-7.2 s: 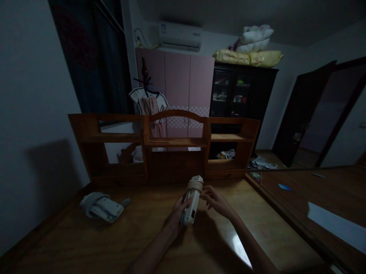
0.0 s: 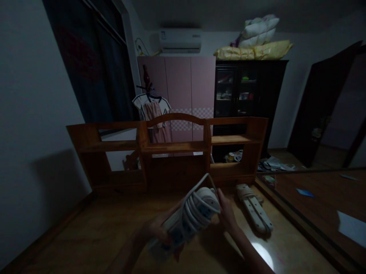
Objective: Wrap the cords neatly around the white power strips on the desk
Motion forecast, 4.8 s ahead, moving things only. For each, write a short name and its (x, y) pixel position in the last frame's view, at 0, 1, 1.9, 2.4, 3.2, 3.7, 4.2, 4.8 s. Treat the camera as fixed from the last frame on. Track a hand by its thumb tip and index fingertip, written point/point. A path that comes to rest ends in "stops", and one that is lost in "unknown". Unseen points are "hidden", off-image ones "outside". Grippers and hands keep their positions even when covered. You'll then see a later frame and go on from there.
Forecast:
white power strip with blue sockets: (184, 223) (162, 205) (168, 208) (163, 206) (182, 209) (190, 213) (188, 208) (185, 212)
left hand: (170, 245)/(188, 203) (161, 201)/(168, 205) (169, 201)/(175, 202) (164, 201)/(169, 198) (176, 221)/(173, 203) (191, 228)/(192, 208) (180, 222)/(182, 197) (178, 216)/(190, 203)
right hand: (214, 197)/(212, 200) (207, 211)/(208, 217) (225, 191)/(222, 194) unknown

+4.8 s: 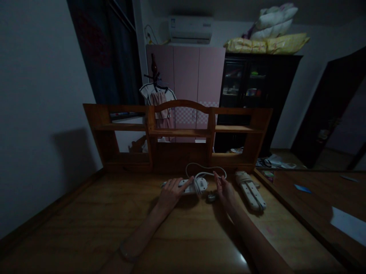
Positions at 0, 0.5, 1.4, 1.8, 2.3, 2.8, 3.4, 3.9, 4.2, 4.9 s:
white power strip with blue sockets: (186, 186) (184, 178) (189, 181) (191, 185) (183, 178) (175, 173) (183, 178) (188, 182) (187, 181) (185, 180)
left hand: (180, 189)/(192, 178) (179, 189)/(181, 171) (187, 190)/(182, 171) (187, 193)/(189, 176) (179, 189)/(179, 171) (178, 181)/(170, 170) (182, 187)/(178, 171) (185, 191)/(185, 175) stops

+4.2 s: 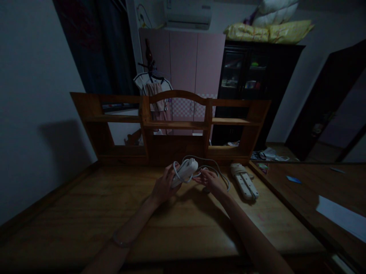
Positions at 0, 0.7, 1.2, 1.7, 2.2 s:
white power strip with blue sockets: (182, 173) (181, 172) (167, 163) stops
left hand: (180, 182)/(180, 166) (179, 181)/(178, 166) (171, 172)/(164, 162) stops
right hand: (202, 171)/(200, 173) (214, 165)/(213, 164) (213, 165)/(213, 165) (206, 170)/(206, 168) (202, 172)/(200, 172)

